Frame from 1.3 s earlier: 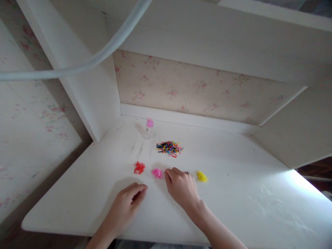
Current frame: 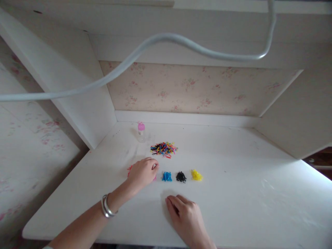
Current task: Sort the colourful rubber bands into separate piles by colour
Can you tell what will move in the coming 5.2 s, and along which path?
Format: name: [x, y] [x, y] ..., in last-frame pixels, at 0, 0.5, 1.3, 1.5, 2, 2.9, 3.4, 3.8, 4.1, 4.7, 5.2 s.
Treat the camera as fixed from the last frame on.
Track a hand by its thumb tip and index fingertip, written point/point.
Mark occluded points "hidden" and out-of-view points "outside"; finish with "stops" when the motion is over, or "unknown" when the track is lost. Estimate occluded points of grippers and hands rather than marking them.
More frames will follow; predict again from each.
red rubber band: [168, 157] [168, 157] [168, 157] [168, 157] [168, 157] [169, 160] [148, 165] [131, 167] hidden hidden hidden
left hand: [157, 165]/[157, 167] [166, 156]/[165, 158] [146, 173]/[145, 177] [148, 172]/[146, 178] [145, 171]/[145, 177] [130, 189]/[134, 189] [131, 190]/[135, 191] [131, 191]/[135, 192] [134, 189]/[138, 190] [171, 158]/[169, 159] [165, 155]/[165, 157]
right hand: [170, 200]/[169, 208] [172, 200]/[170, 208] [171, 200]/[169, 209] [171, 200]/[168, 208] [170, 200]/[169, 209] [171, 161]/[170, 160] [150, 164]/[151, 168] [137, 166]/[135, 170] [155, 175]/[152, 184] [179, 198]/[174, 198] [181, 200]/[174, 200]

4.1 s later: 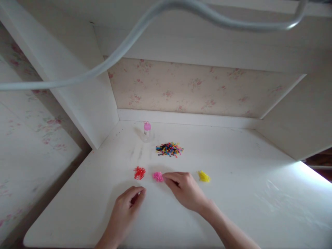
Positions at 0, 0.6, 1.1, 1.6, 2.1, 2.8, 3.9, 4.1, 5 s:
red rubber band: hidden [179, 158] [175, 156] [142, 173] [140, 175] hidden hidden hidden hidden
pink rubber band: hidden hidden hidden hidden hidden [181, 152] [163, 178] [163, 177] hidden
left hand: [145, 192]/[147, 192] [179, 159]/[177, 160] [174, 156]/[173, 158] [141, 174]/[141, 174] [139, 178]/[139, 175] [141, 192]/[142, 191] [142, 193]/[144, 192] [143, 193]/[144, 193] [161, 157]/[160, 155]
right hand: [168, 178]/[164, 187] [192, 201]/[185, 200] [194, 203]/[186, 202] [191, 203]/[184, 202] [190, 200]/[183, 201] [182, 154]/[182, 156] [168, 182]/[166, 185] [167, 182]/[165, 186] [188, 204]/[181, 202]

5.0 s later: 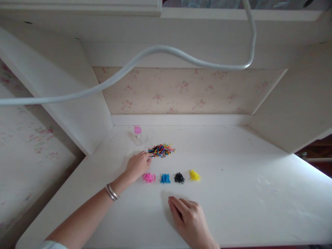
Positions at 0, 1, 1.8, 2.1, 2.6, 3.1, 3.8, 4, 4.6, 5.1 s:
black rubber band: [151, 157] [180, 174] hidden hidden hidden hidden hidden hidden hidden hidden
black rubber band: hidden hidden hidden [162, 157] [166, 158] [181, 176] hidden hidden hidden hidden
red rubber band: hidden hidden hidden hidden hidden hidden hidden hidden [153, 155] [132, 172]
left hand: [150, 158]/[150, 157] [180, 175]/[179, 177] [137, 197]/[141, 195] [137, 198]/[142, 196] [137, 199]/[143, 197] [140, 200]/[145, 197] [143, 184]/[146, 185] [147, 166]/[148, 168] [152, 154]/[151, 156] [130, 168]/[131, 170]
right hand: [173, 203]/[168, 201] [175, 201]/[169, 202] [169, 173]/[167, 176] [164, 158]/[165, 157] [167, 159]/[167, 160] [184, 176]/[183, 181] [190, 194]/[195, 208] [190, 198]/[191, 208] [190, 197]/[191, 208] [187, 197]/[188, 206]

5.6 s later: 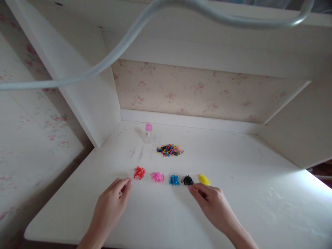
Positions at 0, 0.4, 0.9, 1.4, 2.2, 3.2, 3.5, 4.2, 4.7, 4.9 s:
red rubber band: hidden hidden [162, 156] [143, 167] hidden hidden hidden hidden hidden hidden
red rubber band: hidden hidden hidden hidden hidden [165, 153] [160, 152] [139, 171] hidden hidden
left hand: [131, 184]/[132, 184] [129, 189]/[130, 190] [129, 190]/[131, 190] [130, 189]/[132, 191] [143, 184]/[144, 186] [165, 154]/[165, 154] [160, 152]/[159, 154] [137, 172]/[137, 173] [135, 190]/[135, 192] [132, 189]/[134, 192]
right hand: [191, 187]/[192, 198] [165, 159]/[168, 160] [163, 154]/[164, 159] [145, 167]/[147, 173] [179, 203]/[178, 214] [186, 208]/[183, 219] [185, 209]/[181, 218] [182, 207]/[180, 218] [181, 174]/[178, 179] [174, 161]/[173, 162]

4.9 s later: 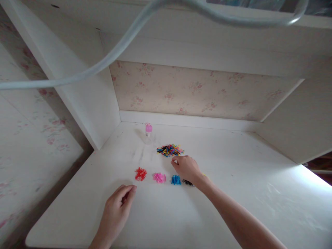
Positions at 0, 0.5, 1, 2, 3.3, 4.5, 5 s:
blue rubber band: hidden [168, 155] [177, 173] hidden hidden hidden hidden
blue rubber band: hidden hidden hidden hidden [170, 154] [178, 179] hidden
left hand: [135, 190]/[136, 194] [135, 191]/[138, 193] [137, 192]/[140, 193] [169, 164]/[168, 167] [171, 155]/[168, 155] [178, 178]/[175, 181] [148, 189]/[144, 201]
right hand: [175, 161]/[174, 163] [168, 154]/[169, 158] [180, 174]/[180, 180] [201, 200]/[197, 204] [202, 201]/[198, 208] [203, 201]/[197, 206] [199, 188]/[196, 197]

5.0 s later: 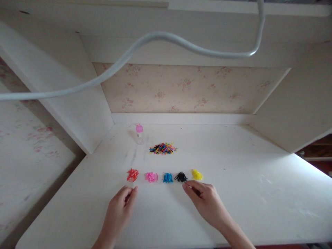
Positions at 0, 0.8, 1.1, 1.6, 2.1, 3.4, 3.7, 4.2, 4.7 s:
yellow rubber band: hidden [172, 150] [179, 153] [197, 170] hidden hidden hidden hidden hidden
blue rubber band: hidden hidden hidden hidden hidden hidden [170, 159] [172, 175] hidden
left hand: [137, 189]/[133, 201] [135, 191]/[131, 203] [137, 191]/[132, 203] [138, 192]/[133, 203] [146, 187]/[142, 195] unknown
right hand: [185, 184]/[184, 193] [173, 151]/[174, 154] [182, 153]/[181, 157] [199, 169]/[197, 172] [209, 179]/[207, 181] [214, 184]/[210, 186] [213, 184]/[209, 186] stops

